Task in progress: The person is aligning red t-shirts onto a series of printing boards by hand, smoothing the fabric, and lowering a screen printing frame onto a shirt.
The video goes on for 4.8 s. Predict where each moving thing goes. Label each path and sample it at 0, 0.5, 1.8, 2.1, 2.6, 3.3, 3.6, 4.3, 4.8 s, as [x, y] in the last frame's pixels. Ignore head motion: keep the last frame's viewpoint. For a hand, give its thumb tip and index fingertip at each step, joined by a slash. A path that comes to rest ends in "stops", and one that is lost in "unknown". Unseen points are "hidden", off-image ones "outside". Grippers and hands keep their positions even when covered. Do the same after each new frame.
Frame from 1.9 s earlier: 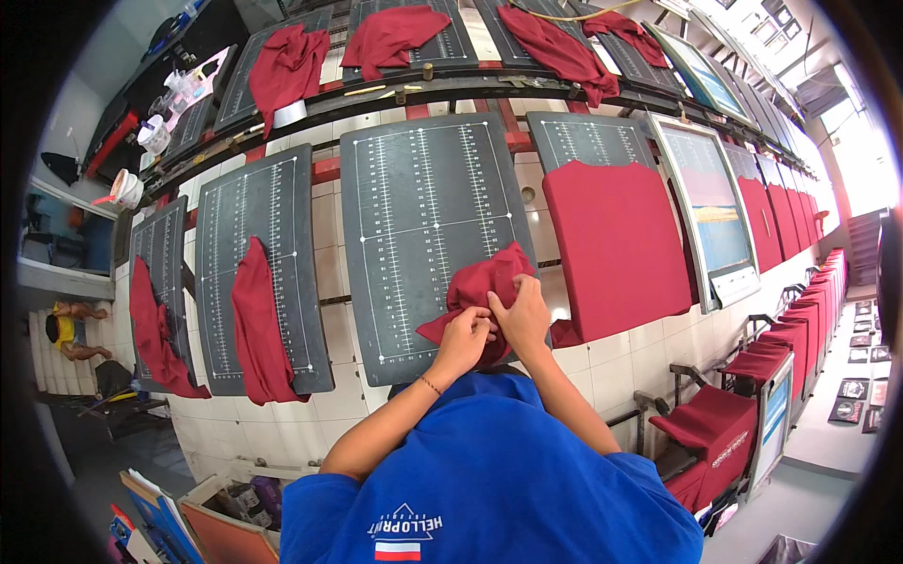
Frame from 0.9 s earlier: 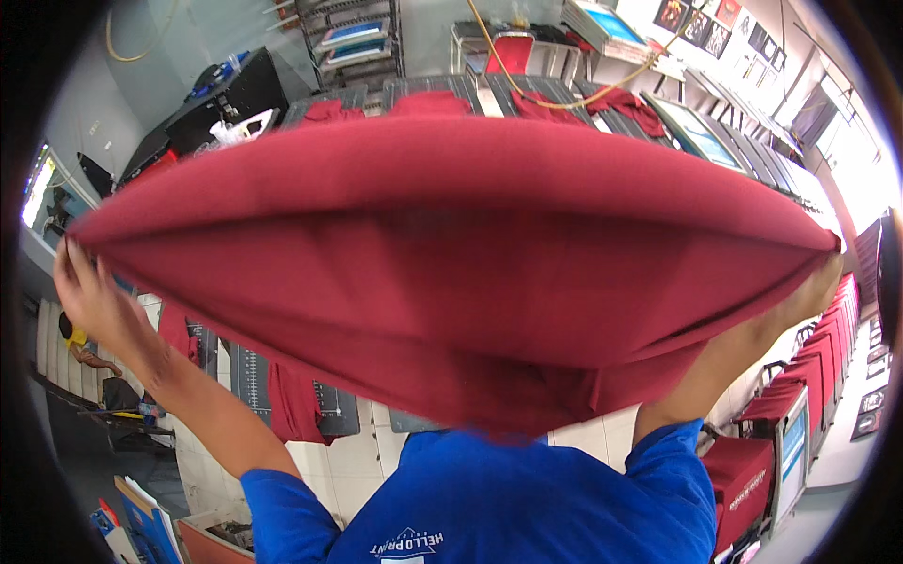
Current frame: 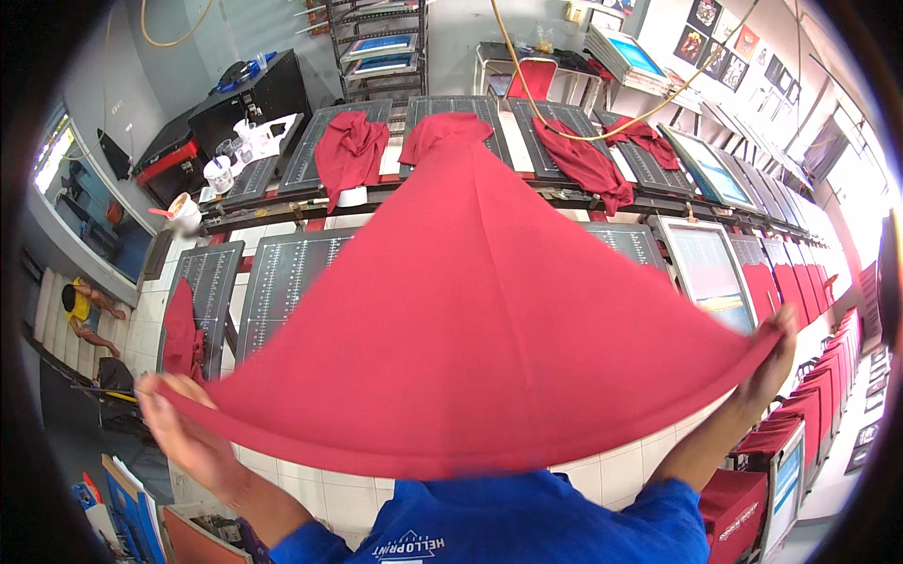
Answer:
red t-shirt: [459, 331] [465, 344] [466, 370] [467, 371] [469, 370] [469, 357] [470, 357] [470, 354] [470, 348]
left hand: [161, 395]/[156, 370] [385, 424]/[377, 425] [368, 352]/[385, 360] [380, 324]/[384, 323] [376, 326]/[377, 330] [372, 305]/[371, 312] [376, 300]/[373, 307] [377, 295]/[373, 302] [405, 290]/[399, 280]
right hand: [787, 317]/[779, 312] [572, 400]/[576, 396] [532, 323]/[542, 320] [536, 320]/[531, 315] [542, 317]/[543, 314] [557, 292]/[558, 295] [556, 284]/[558, 288] [553, 281]/[556, 285] [527, 286]/[534, 275]

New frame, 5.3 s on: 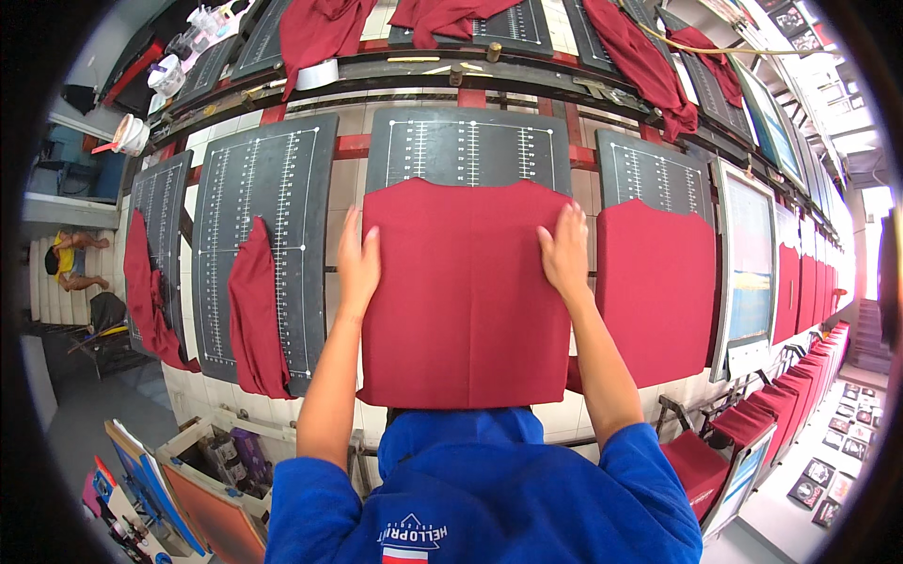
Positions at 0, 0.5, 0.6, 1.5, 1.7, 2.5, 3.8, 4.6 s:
red t-shirt: [467, 296] [466, 299] [466, 298] [457, 293] [455, 291] [464, 288] [482, 281] [487, 289]
left hand: [373, 232]/[358, 211] [353, 350]/[369, 348] [353, 350]/[368, 348] [366, 438]/[374, 442] [382, 437]/[390, 439] [406, 380]/[380, 356] [520, 224]/[498, 186] [471, 212]/[446, 180]
right hand: [537, 234]/[564, 209] [570, 368]/[553, 364] [571, 367]/[559, 361] [460, 276]/[461, 235] [406, 326]/[409, 280] [434, 371]/[430, 363] [581, 211]/[588, 214] [532, 336]/[555, 305]

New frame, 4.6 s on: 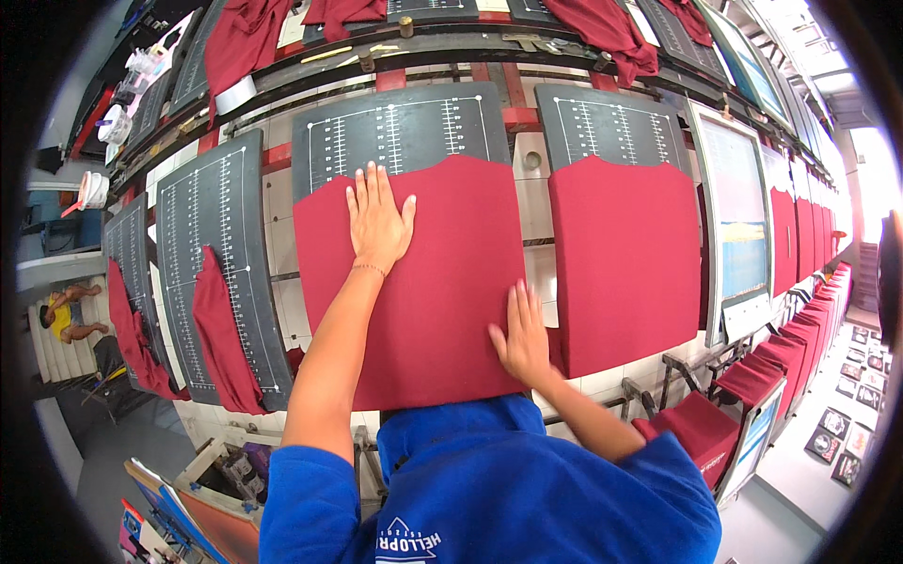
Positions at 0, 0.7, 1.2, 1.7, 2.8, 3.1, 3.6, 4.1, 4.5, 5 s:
red t-shirt: [224, 336] [224, 336] [224, 336] [224, 336] [209, 356] [232, 329] [176, 353] [91, 362] hidden [190, 318]
left hand: [409, 199]/[377, 169] [365, 365]/[342, 335] [361, 370]/[336, 340] [284, 510]/[281, 501] [177, 333]/[180, 324] [206, 369]/[215, 367] [166, 377]/[178, 381] unknown
right hand: [493, 322]/[514, 285] [434, 367]/[464, 337] unknown

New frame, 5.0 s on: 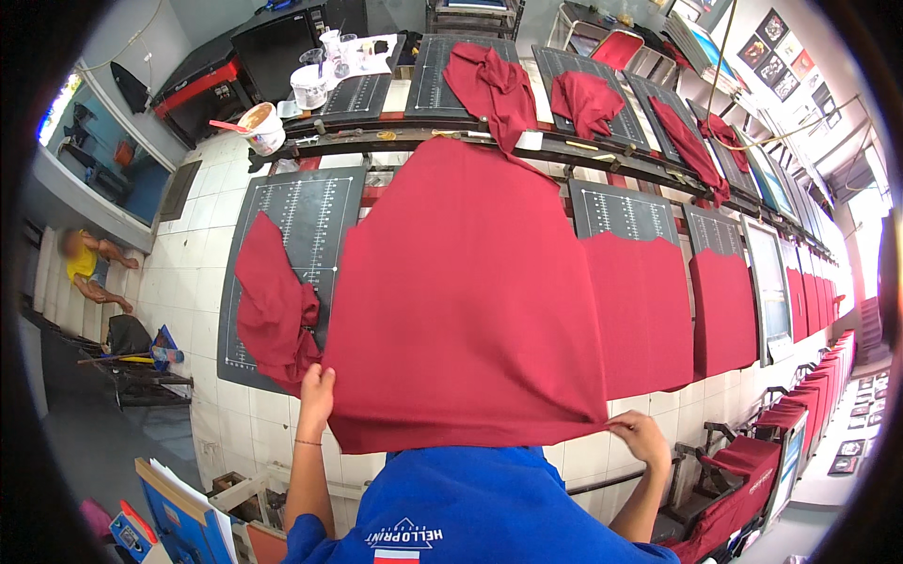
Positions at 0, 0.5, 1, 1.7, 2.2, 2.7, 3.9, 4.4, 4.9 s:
red t-shirt: [466, 303] [465, 304] [469, 340] [469, 320] [466, 311] [466, 313] [465, 320] [472, 316] [462, 316]
left hand: [333, 369]/[332, 376] [367, 383]/[379, 387] [368, 439]/[370, 442] [423, 242]/[418, 233] [426, 223]/[416, 222] [429, 233]/[414, 226] [363, 367]/[379, 368] [368, 370]/[383, 369] [380, 349]/[397, 352]
right hand: [611, 430]/[609, 424] [558, 380]/[544, 380] [566, 440]/[564, 443] [518, 249]/[523, 238] [517, 228]/[523, 230] [463, 262]/[466, 236] [563, 393]/[547, 389] [558, 373]/[564, 365] [444, 344]/[443, 310]

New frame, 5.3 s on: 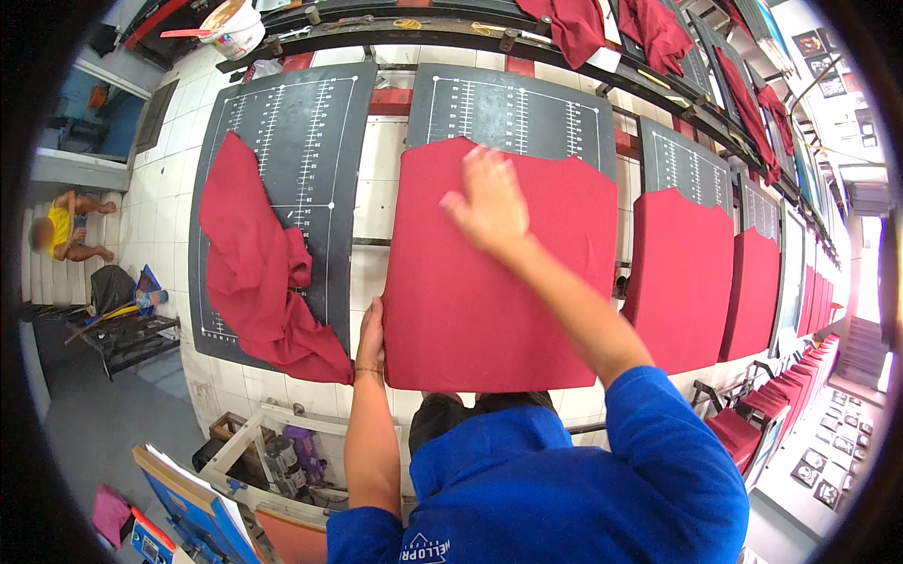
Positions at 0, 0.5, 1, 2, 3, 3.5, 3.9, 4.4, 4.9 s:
red t-shirt: [261, 265] [261, 265] [261, 265] [261, 265] [261, 265] [250, 275] [217, 248] [99, 216] [154, 555]
left hand: [373, 299]/[393, 293] [359, 438]/[364, 439] [451, 365]/[428, 338] [575, 305]/[572, 261] [449, 373]/[424, 346] [268, 344]/[246, 336] [130, 261]/[138, 255] unknown
right hand: [444, 218]/[464, 170] [396, 188]/[420, 139] [534, 257]/[551, 215] [590, 210]/[606, 195] [532, 356]/[557, 319] [336, 355]/[334, 329] [340, 230]/[343, 219] [830, 333]/[844, 299] unknown

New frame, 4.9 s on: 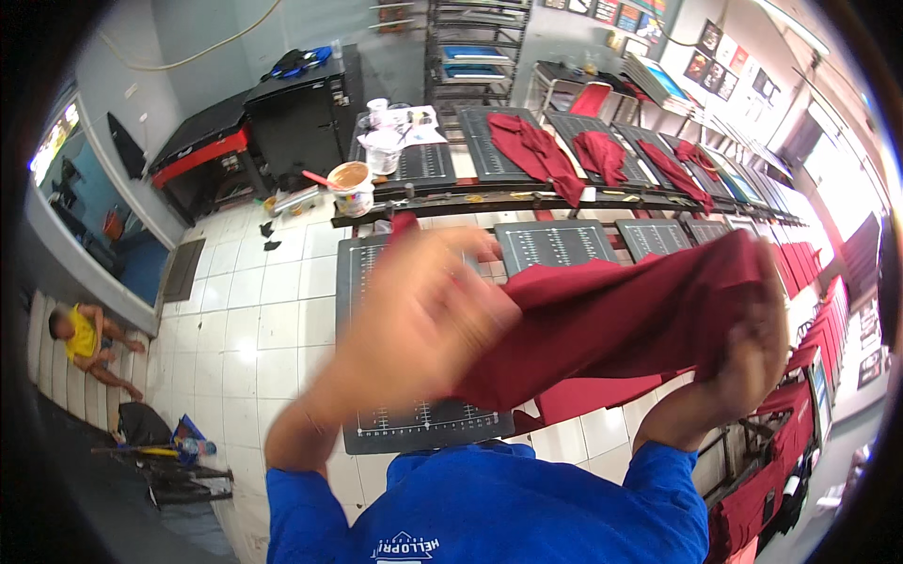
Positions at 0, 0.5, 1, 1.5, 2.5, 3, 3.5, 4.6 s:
red t-shirt: [607, 321] [550, 285] [384, 301] [397, 164] [415, 346] [425, 376] [419, 374] [416, 360]
left hand: [513, 310]/[487, 249] [522, 262]/[545, 232] [132, 181]/[135, 156] [76, 163]/[75, 137] [340, 417]/[352, 418] [353, 472]/[354, 471] [328, 352]/[350, 358] [352, 311]/[343, 304]
right hand: [744, 319]/[763, 246] [619, 311]/[662, 208] [613, 287]/[614, 232] [720, 154]/[718, 134] [512, 397]/[500, 400] [542, 458]/[542, 457] [504, 319]/[489, 329] [485, 290]/[495, 278]

